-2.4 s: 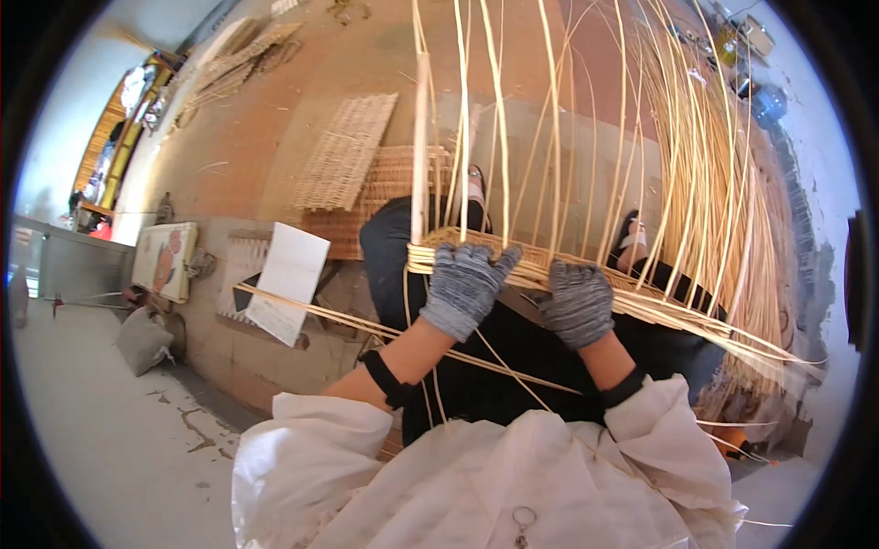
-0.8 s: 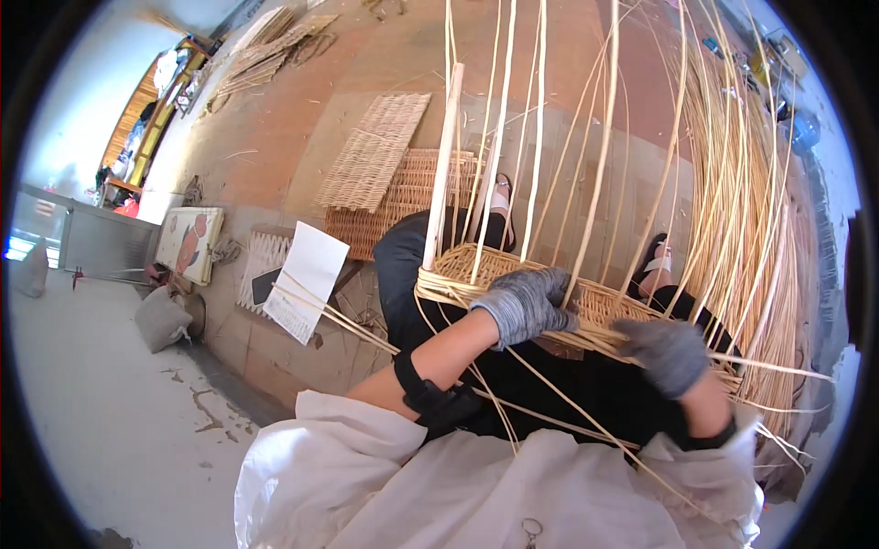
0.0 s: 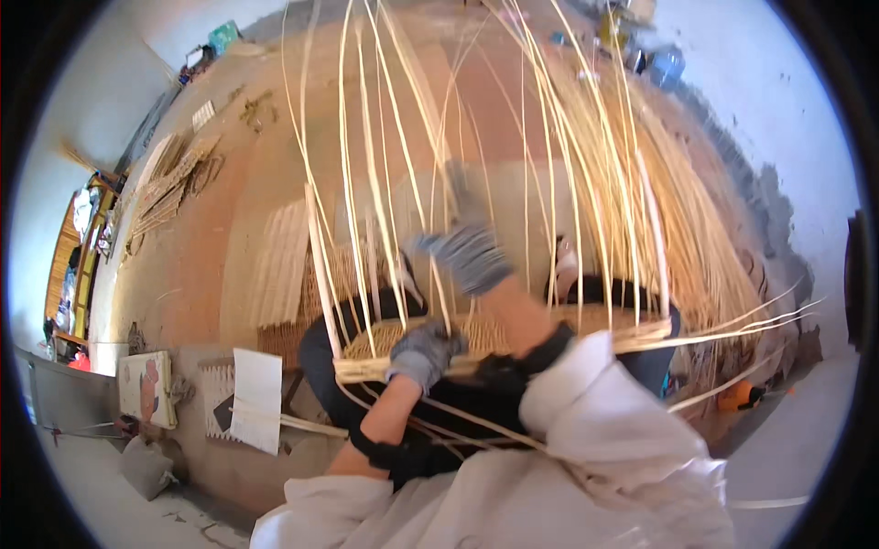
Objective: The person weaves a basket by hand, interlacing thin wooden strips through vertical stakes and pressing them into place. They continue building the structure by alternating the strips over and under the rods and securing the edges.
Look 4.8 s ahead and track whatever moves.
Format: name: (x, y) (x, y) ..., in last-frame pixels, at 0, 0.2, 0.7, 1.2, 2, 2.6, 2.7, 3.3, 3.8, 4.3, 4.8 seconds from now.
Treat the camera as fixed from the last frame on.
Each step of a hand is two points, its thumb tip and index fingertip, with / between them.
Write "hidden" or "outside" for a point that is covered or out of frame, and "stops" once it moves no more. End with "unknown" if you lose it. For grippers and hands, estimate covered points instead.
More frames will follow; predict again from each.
partly woven wicker basket with upright stakes: (488, 336) (504, 335) (511, 333) (517, 331) (514, 338) (526, 346) (534, 341) (512, 334) (500, 338) (476, 326) (458, 319)
left hand: (465, 339)/(449, 334) (458, 347)/(438, 326) (486, 318)/(464, 322) (503, 346)/(490, 332) (520, 307)/(474, 272) (525, 337)/(509, 342) (529, 343)/(521, 346) (534, 338)/(509, 318) (578, 313)/(536, 308) (589, 297)/(564, 292) (467, 397)/(450, 364)
right hand: (487, 197)/(497, 161) (604, 316)/(597, 320) (604, 337)/(593, 337) (577, 309)/(578, 295) (527, 364)/(536, 331) (579, 361)/(556, 372) (577, 369)/(572, 356) (528, 248)/(534, 200) (550, 359)/(573, 326) (603, 333)/(609, 315) (601, 318)/(596, 315)

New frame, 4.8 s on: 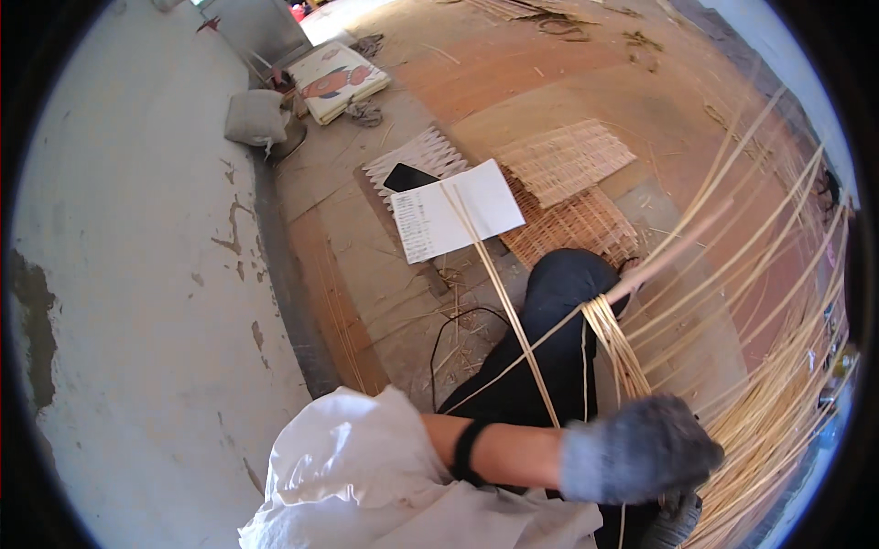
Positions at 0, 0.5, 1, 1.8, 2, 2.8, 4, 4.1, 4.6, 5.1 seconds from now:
partly woven wicker basket with upright stakes: (639, 377) (647, 393) (653, 407) (652, 404) (647, 398) (663, 438) (657, 442) (652, 442) (671, 449) (663, 445)
pair of loose willow strips: (519, 329) (510, 316) (474, 378) (489, 372) stops
left hand: (685, 475)/(709, 449) (511, 283)/(503, 282) (466, 356)/(430, 345) (447, 298)/(426, 262) (492, 271)/(478, 238) (635, 490)/(685, 457) (650, 493)/(671, 473) (643, 494)/(659, 478) (648, 516)/(691, 497) (658, 521)/(680, 498)
right hand: (681, 498)/(682, 492) (679, 503)/(687, 493) (684, 507)/(691, 496) (679, 510)/(690, 498) (673, 498)/(688, 489) (678, 524)/(656, 513) outside outside (729, 522)/(732, 518) outside/(712, 548)

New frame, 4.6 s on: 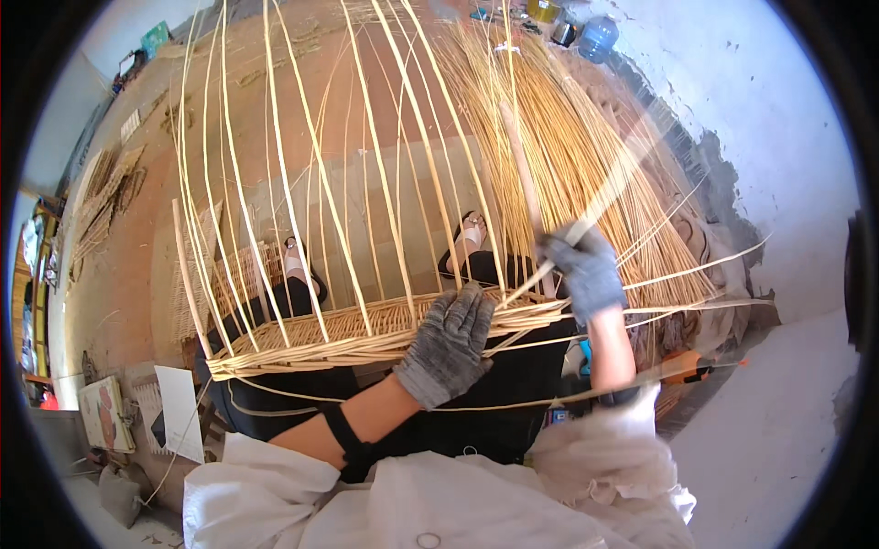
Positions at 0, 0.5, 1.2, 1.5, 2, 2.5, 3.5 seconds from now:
partly woven wicker basket with upright stakes: (391, 323) (392, 325) (390, 322) (389, 324) (388, 332) (371, 334) (397, 299)
left hand: (486, 353)/(484, 292) (509, 333)/(491, 298) (509, 340)/(512, 284) (512, 339)/(515, 296) (491, 316)/(495, 273) (427, 371)/(431, 328) (156, 481)/(152, 471)
right hand: (551, 237)/(548, 229) (596, 271)/(590, 260) (500, 207)/(497, 168) (535, 328)/(524, 274) (534, 343)/(544, 313) (535, 355)/(546, 312) (580, 319)/(587, 282)

